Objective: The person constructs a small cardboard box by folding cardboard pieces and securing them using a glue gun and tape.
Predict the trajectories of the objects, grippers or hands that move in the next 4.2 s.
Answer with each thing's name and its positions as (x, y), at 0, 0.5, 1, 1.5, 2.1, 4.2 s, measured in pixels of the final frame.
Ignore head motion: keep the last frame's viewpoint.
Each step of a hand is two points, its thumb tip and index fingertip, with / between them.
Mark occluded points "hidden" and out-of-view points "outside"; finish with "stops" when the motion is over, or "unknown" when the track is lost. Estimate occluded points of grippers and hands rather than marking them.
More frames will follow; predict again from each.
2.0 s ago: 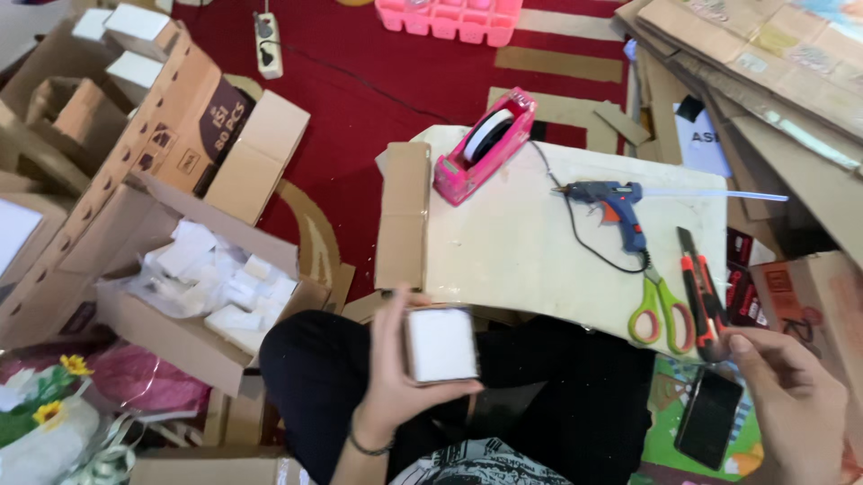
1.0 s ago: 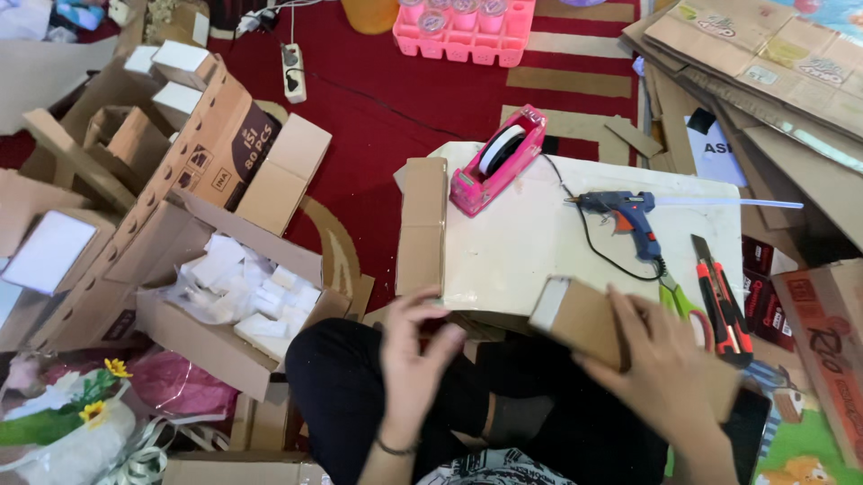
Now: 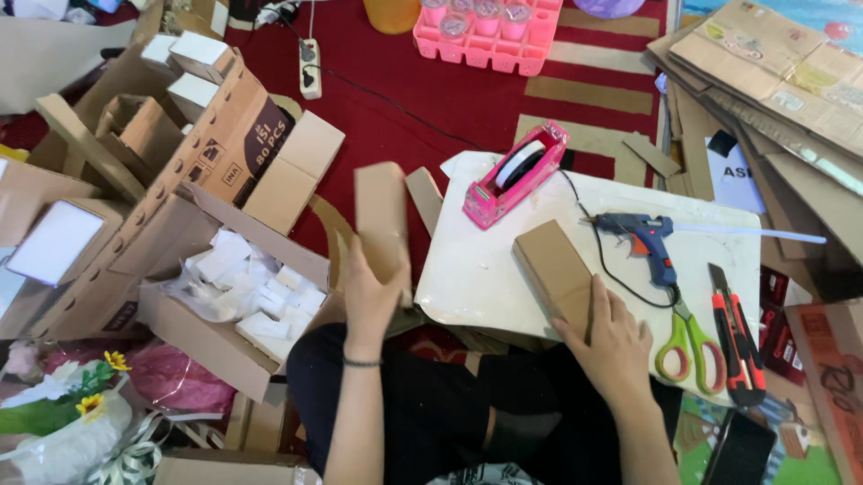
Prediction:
long cardboard box with white foam end: (572, 292) (571, 313) (556, 320) (527, 393) (560, 384) (705, 383)
flat folded cardboard strip: (383, 229) (395, 236) (397, 249) stops
left hand: (407, 255)/(355, 235) (416, 249)/(376, 225) (497, 371)/(443, 283) (538, 440)/(526, 363) (544, 451)/(502, 325) (479, 369)/(482, 376)
right hand: (557, 321)/(598, 275) (553, 350)/(610, 299) (568, 369)/(606, 328) (552, 456)/(576, 363) (575, 419)/(625, 354) (591, 84)/(712, 34)

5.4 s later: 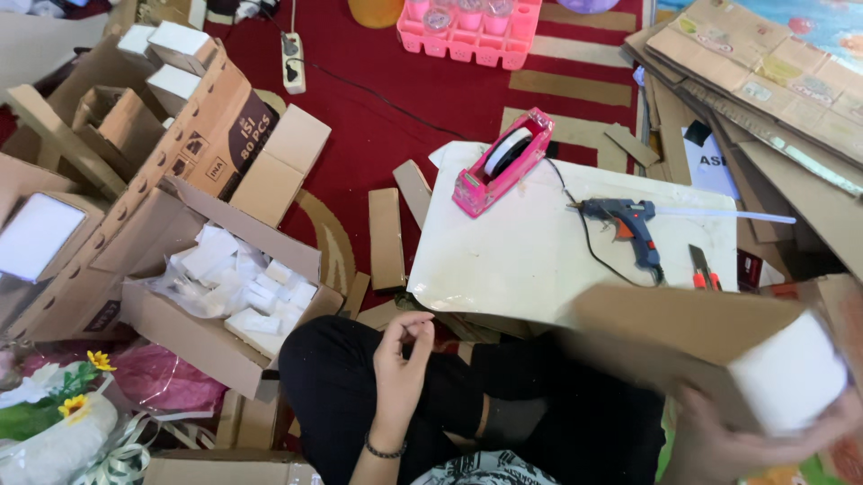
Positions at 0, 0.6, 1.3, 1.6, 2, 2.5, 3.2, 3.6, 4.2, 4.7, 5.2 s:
long cardboard box with white foam end: (708, 353) (668, 361) (786, 273) (749, 267) (567, 260) (529, 269) (573, 294) (576, 322) (605, 360) (491, 324) (420, 309)
left hand: (432, 328)/(434, 318) (468, 342)/(471, 329) (482, 342)/(488, 351) (569, 386)/(556, 348) (511, 233)/(564, 262) (505, 234)/(527, 254) (553, 313)/(545, 254) (559, 364)/(559, 288) (505, 363)/(482, 265) (496, 349)/(471, 277) (426, 329)/(398, 268)
right hand: (704, 388)/(824, 393) (717, 388)/(791, 405) (820, 251)/(785, 229) (701, 214)/(690, 192) (609, 217)/(562, 217) (625, 259)/(611, 248) (641, 335)/(629, 332) (596, 380)/(651, 306) (576, 398)/(626, 317) (531, 302)/(541, 260) (465, 202)/(482, 187)

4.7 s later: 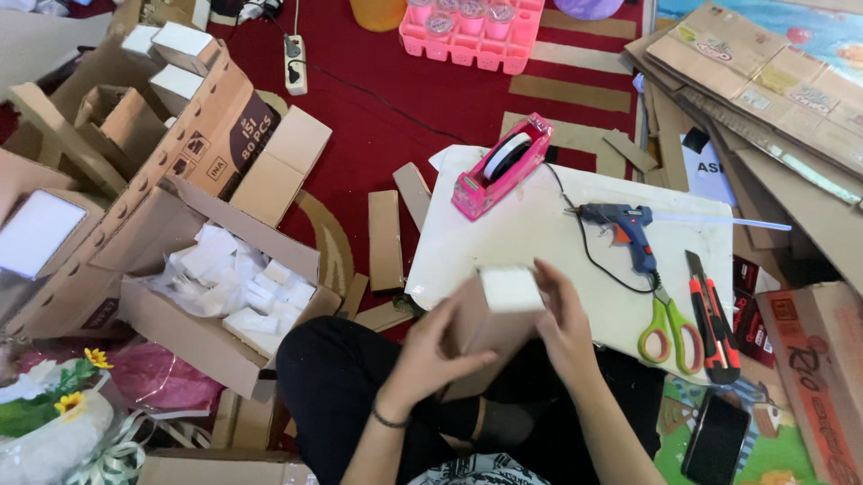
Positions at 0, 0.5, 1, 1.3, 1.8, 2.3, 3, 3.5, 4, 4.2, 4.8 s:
long cardboard box with white foam end: (488, 327) (416, 312) (411, 317) (439, 311) (460, 295) (461, 295) (476, 322) (525, 337) (569, 305) (568, 301) (571, 298)
pink tape dispenser: (502, 166) (497, 165) (497, 169) (508, 189) (516, 201) stops
left hand: (493, 353)/(468, 280) (422, 332)/(396, 270) (440, 344)/(433, 282) (464, 340)/(467, 280) (508, 333)/(493, 260) (513, 246)/(511, 234) (489, 363)/(503, 296) (529, 371)/(499, 300) (490, 310)/(463, 281) (482, 295)/(467, 271) (505, 251)/(504, 237)
right hand: (528, 306)/(538, 264) (463, 205)/(480, 190) (467, 212)/(483, 208) (514, 240)/(523, 224) (544, 222)/(548, 219) (521, 224)/(526, 226) (542, 222)/(539, 221) (588, 352)/(588, 303) (590, 340)/(580, 276) (586, 339)/(578, 276) (514, 232)/(522, 232)

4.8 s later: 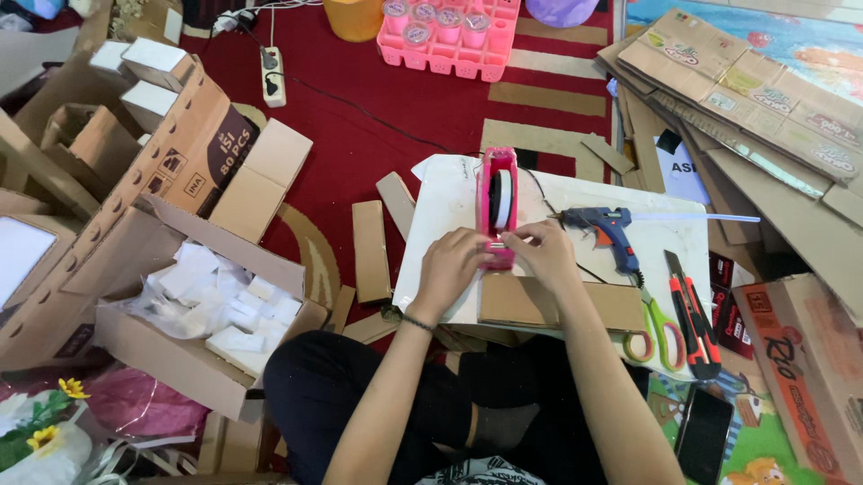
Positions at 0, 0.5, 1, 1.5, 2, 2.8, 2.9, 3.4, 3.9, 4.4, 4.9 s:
left hand: (494, 258)/(493, 243) (485, 259)/(484, 247) (487, 258)/(483, 245) (489, 259)/(477, 234) (495, 326)/(481, 266) (489, 315)/(486, 265) (490, 315)/(486, 265) (489, 315)/(486, 265) (479, 326)/(485, 266) (491, 315)/(486, 268) (491, 318)/(485, 268)
right hand: (502, 238)/(509, 238) (492, 237)/(498, 236) (501, 273)/(507, 282) (501, 318)/(504, 323) (498, 319)/(501, 319) (492, 325)/(493, 326) (492, 325)/(493, 326) (492, 324)/(495, 324) (492, 320)/(496, 322) (495, 318)/(500, 324) (512, 334)/(515, 338)

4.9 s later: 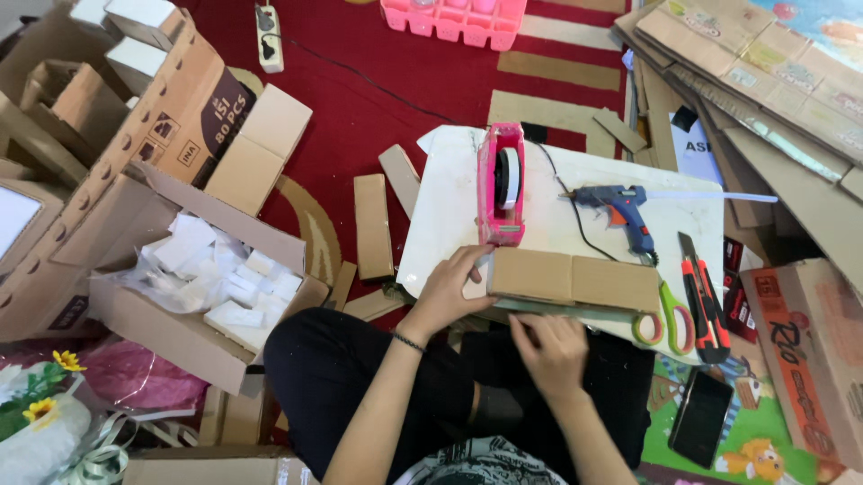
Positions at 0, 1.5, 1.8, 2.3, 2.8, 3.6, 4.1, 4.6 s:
long cardboard box with white foam end: (572, 280) (588, 340) (581, 346) (578, 348) (578, 358) (577, 346) (570, 336) (575, 335)
pink tape dispenser: (503, 185) (506, 187) (509, 186) (512, 194) (512, 194) (512, 194) (512, 194) (510, 207)
left hand: (498, 300)/(493, 249) (497, 237)/(497, 219) (486, 236)/(498, 220) (494, 245)/(479, 221) (492, 337)/(489, 329) (501, 347)/(494, 309) (504, 356)/(488, 296) (494, 269)/(501, 235)
right hand: (519, 316)/(523, 320) (548, 377)/(535, 311) (534, 378)/(530, 317) (532, 379)/(531, 311) (533, 380)/(532, 315) (514, 375)/(534, 312) (515, 355)/(527, 297) (514, 353)/(532, 302)

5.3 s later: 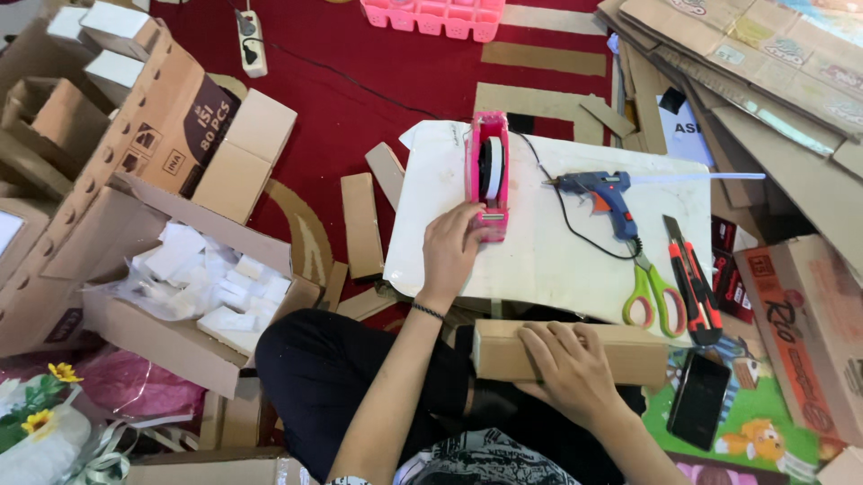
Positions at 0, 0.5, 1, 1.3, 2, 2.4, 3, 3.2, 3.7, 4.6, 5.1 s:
long cardboard box with white foam end: (570, 353) (576, 343) (568, 350) (567, 368) (562, 374) (560, 368) (561, 365) (562, 360) (566, 350) (564, 340) (555, 323)
left hand: (480, 231)/(485, 211) (459, 309)/(457, 291) (487, 315)/(486, 311) (482, 318)/(477, 311) (486, 321)/(482, 316) (465, 326)/(476, 327) (492, 355)/(479, 324) (491, 356)/(476, 319) (460, 314)/(475, 321) (473, 316)/(479, 300) (474, 313)/(472, 276)
right hand: (510, 381)/(525, 331) (514, 366)/(530, 330) (511, 367)/(524, 332) (507, 378)/(517, 329) (505, 384)/(512, 331) (504, 378)/(509, 331) (505, 378)/(508, 330) (508, 379)/(509, 329) (502, 370)/(509, 329) (506, 347)/(503, 329) (506, 353)/(511, 284)

